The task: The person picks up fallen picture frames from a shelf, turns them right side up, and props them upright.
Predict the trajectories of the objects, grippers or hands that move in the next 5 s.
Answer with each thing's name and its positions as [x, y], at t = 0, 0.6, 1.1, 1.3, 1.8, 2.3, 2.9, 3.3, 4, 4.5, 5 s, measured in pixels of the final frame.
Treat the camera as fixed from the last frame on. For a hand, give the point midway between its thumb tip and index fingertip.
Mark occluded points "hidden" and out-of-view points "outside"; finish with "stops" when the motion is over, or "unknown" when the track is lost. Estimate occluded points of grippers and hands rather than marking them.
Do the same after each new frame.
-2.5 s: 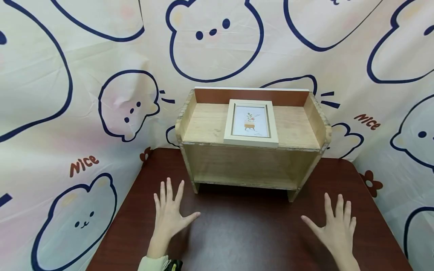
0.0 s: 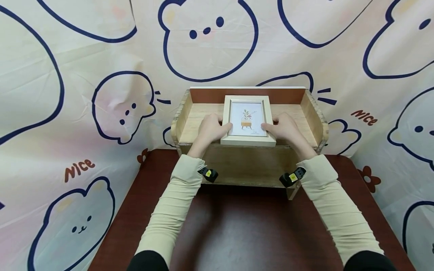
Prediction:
cream picture frame with plant print: [248, 119] [248, 115] [248, 109] [249, 108] [249, 106] [251, 103] [252, 101] stops
left hand: [221, 127] [224, 124] [222, 112] [223, 113] [223, 114] [224, 113] [224, 111] [224, 111] [223, 111] [222, 112] [218, 93]
right hand: [261, 125] [261, 121] [263, 113] [265, 110] [266, 112] [268, 111] [269, 109] [269, 109] [269, 109] [268, 109] [284, 72]

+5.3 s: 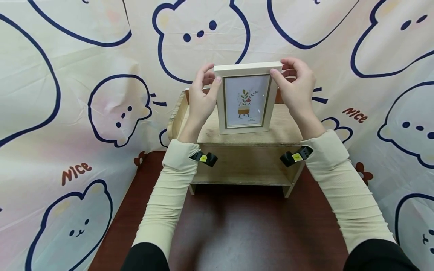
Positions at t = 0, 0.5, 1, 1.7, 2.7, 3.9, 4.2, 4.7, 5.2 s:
left hand: [212, 73] [215, 72] [221, 75] [229, 77] [235, 84] [240, 91] [237, 93] [233, 111] [232, 116]
right hand: [271, 65] [268, 62] [264, 58] [258, 55] [250, 63] [241, 63] stops

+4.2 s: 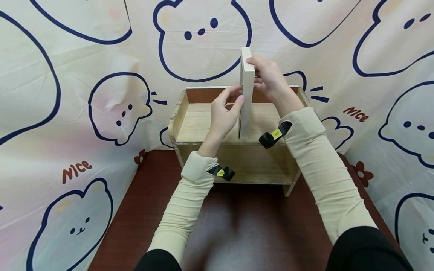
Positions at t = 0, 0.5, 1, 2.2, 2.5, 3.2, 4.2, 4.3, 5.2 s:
cream picture frame with plant print: [246, 93] [245, 93] [246, 94] [246, 94] [246, 94] [241, 94] [230, 95] stops
left hand: [238, 92] [235, 109] [233, 115] [220, 119] [215, 116] [209, 116] [204, 121] [204, 121] [203, 110]
right hand: [242, 62] [242, 61] [242, 61] [242, 62] [241, 62] [233, 63] [214, 69] [214, 70] [218, 60]

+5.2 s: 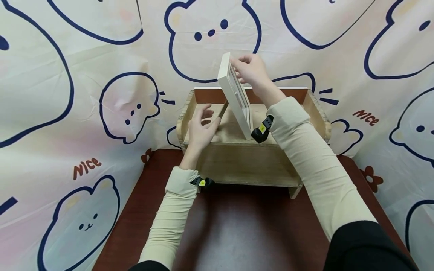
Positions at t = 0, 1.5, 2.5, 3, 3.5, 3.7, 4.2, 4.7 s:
cream picture frame with plant print: [237, 97] [238, 97] [244, 97] [246, 96] stops
left hand: [211, 111] [220, 83] [218, 79] [214, 75] [217, 81] [217, 85] [221, 97] [220, 98]
right hand: [228, 61] [232, 58] [249, 59] [256, 60] [262, 60] [266, 64] [264, 88] [267, 96]

